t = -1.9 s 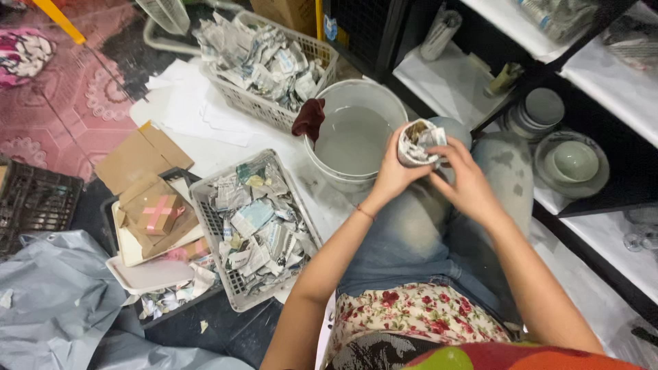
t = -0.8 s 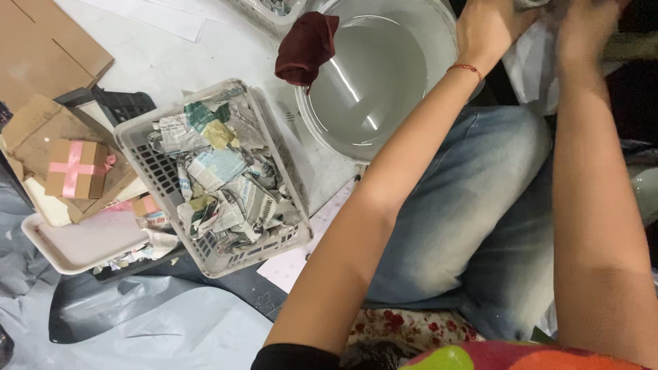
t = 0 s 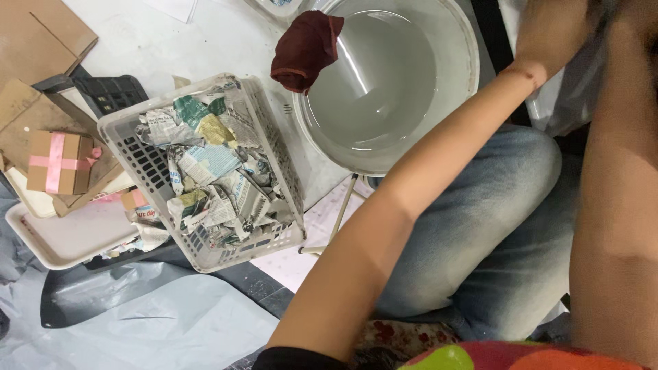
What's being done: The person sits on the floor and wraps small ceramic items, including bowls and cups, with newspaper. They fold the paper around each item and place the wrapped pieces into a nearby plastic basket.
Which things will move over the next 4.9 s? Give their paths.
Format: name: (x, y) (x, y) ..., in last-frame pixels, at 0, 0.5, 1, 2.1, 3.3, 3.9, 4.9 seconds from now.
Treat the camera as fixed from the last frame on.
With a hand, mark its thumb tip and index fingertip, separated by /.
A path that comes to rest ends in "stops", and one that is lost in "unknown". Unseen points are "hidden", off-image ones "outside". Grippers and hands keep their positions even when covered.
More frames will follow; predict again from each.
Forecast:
newspaper sheet with light blue panels: (208, 164) (208, 164) (208, 164) (286, 213) (648, 257) (614, 196) outside
left hand: (587, 10)/(584, 11) (471, 92)/(469, 61) (202, 171)/(179, 159) (256, 245)/(276, 229) (619, 253)/outside (604, 324)/outside outside

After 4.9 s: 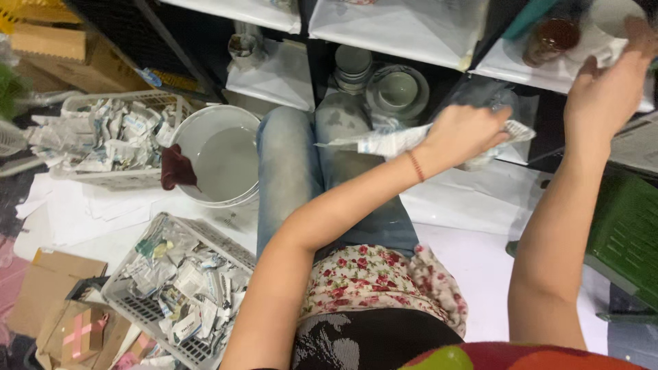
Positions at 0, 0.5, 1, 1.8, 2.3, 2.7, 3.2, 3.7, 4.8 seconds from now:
newspaper sheet with light blue panels: (411, 141) (441, 121) (433, 124) (326, 149) (316, 147) (331, 139) (336, 147) (356, 169) (350, 161)
white cup with yellow motif: (611, 23) (602, 35) (625, 59) (361, 147) (359, 153) (359, 155) (362, 151) (363, 152) (353, 182)
left hand: (506, 136)/(501, 113) (535, 113)/(553, 56) (528, 129)/(543, 68) (361, 228)/(391, 214) (338, 201)/(360, 190) (314, 159)/(290, 142) (340, 169)/(322, 139) (354, 194)/(361, 162) (330, 188)/(327, 159)
right hand: (590, 68)/(625, 35) (588, 63)/(600, 50) (607, 102)/(619, 91) (374, 166)/(377, 154) (369, 180)/(363, 169) (369, 178)/(365, 169) (370, 178)/(366, 167) (375, 177)/(378, 160) (347, 191)/(364, 157)

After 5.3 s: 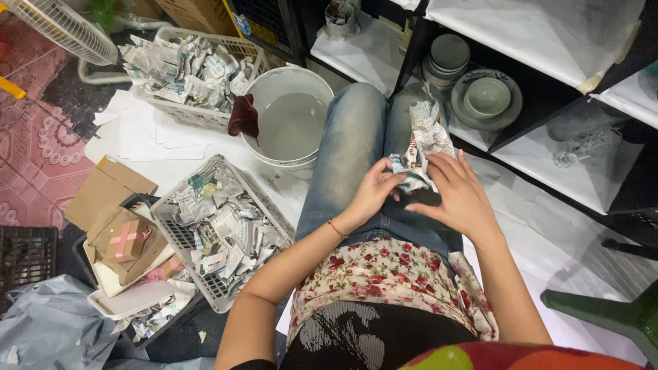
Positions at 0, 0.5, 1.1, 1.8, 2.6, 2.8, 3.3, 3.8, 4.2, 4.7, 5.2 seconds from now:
newspaper sheet with light blue panels: (425, 152) (436, 151) (431, 134) (440, 150) (422, 161) (430, 164) (433, 155) (426, 157) (431, 155) (433, 172) (429, 162)
left hand: (402, 177)/(403, 173) (422, 187)/(423, 162) (429, 162)/(429, 153) (429, 186)/(429, 176) (422, 180)/(422, 126) (425, 185)/(431, 137) (423, 182)/(432, 156) (423, 178)/(432, 141) (422, 153)/(434, 138) (428, 167)/(433, 158) (423, 184)/(418, 159)
right hand: (411, 206)/(428, 168) (440, 177)/(440, 163) (431, 170)/(437, 162) (439, 112)/(434, 116) (435, 162)/(430, 154) (441, 158)/(442, 151) (440, 153)/(446, 133) (425, 166)/(429, 150) (428, 163)/(430, 160) (442, 154)/(447, 147) (436, 152)/(445, 137)

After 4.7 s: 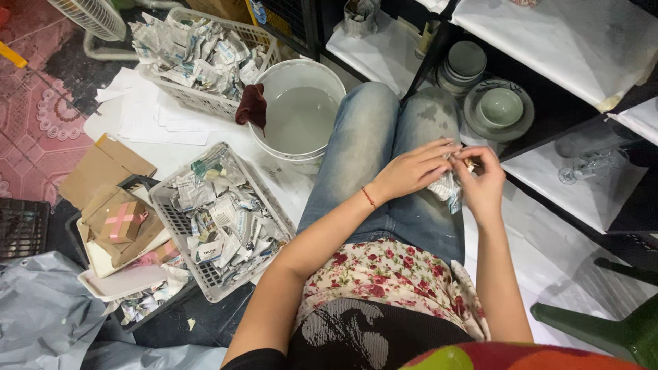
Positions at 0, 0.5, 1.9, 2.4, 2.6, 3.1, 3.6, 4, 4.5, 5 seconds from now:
newspaper sheet with light blue panels: (449, 177) (447, 166) (410, 163) (406, 156) (398, 142) (362, 79) (376, 41) (388, 38) (385, 36) (380, 13)
left hand: (446, 171)/(452, 163) (439, 187)/(437, 162) (407, 157)/(408, 145) (383, 144)/(383, 124) (371, 135)/(374, 117) (343, 78)/(333, 64) (365, 50)/(364, 43) (370, 45)/(369, 36) (384, 43)/(379, 32) (377, 47)/(369, 34)
right hand: (461, 160)/(467, 154) (455, 157)/(465, 143) (399, 180)/(414, 143) (394, 172)/(407, 144) (384, 156)/(404, 123) (343, 93)/(342, 63) (364, 53)/(375, 25) (383, 54)/(395, 24) (383, 51)/(391, 26) (374, 45)/(378, 25)

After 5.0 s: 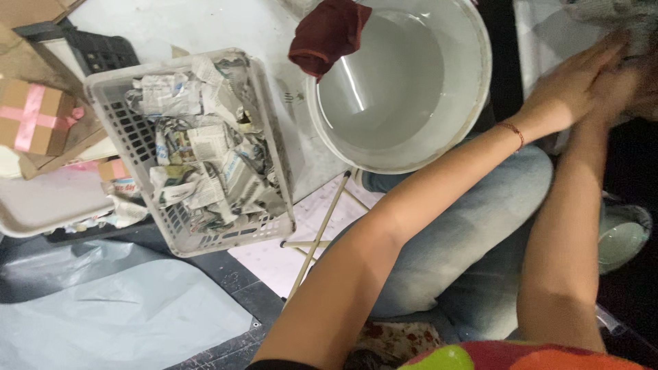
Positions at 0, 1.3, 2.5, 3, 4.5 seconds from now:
newspaper sheet with blue headline: (209, 143) (232, 192) (649, 352) (608, 308) outside
left hand: (612, 73)/(626, 36) (218, 193)/(210, 179) outside/(586, 361) (644, 329)/(627, 296) outside
right hand: (605, 53)/(652, 25) (255, 238)/(248, 184) outside (621, 336)/(623, 334) outside

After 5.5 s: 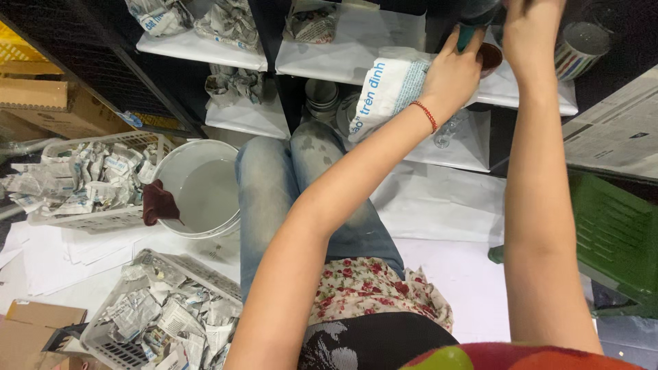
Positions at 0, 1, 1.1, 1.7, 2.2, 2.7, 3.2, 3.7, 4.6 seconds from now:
newspaper sheet with blue headline: (389, 95) (347, 164) (333, 167) (322, 172) (324, 179) (312, 179) (307, 177) (309, 175) (327, 176)
tall clear glass: hidden (501, 147) (429, 154) (373, 186) (357, 210) (357, 215) (356, 221) (355, 216) (355, 205)
left hand: (473, 68)/(469, 60) (381, 203)/(389, 195) (353, 220)/(362, 213) (329, 236)/(357, 234) (320, 235)/(336, 227) (318, 223)/(328, 214) (356, 250)/(361, 220) (352, 242)/(348, 215) (337, 233)/(327, 209)
right hand: outside (518, 169)/(529, 162) (457, 164)/(467, 160) (388, 176)/(394, 174) (365, 187)/(365, 183) (368, 193)/(374, 193) (362, 197)/(373, 188) (367, 230)/(358, 203) (393, 193)/(384, 194)

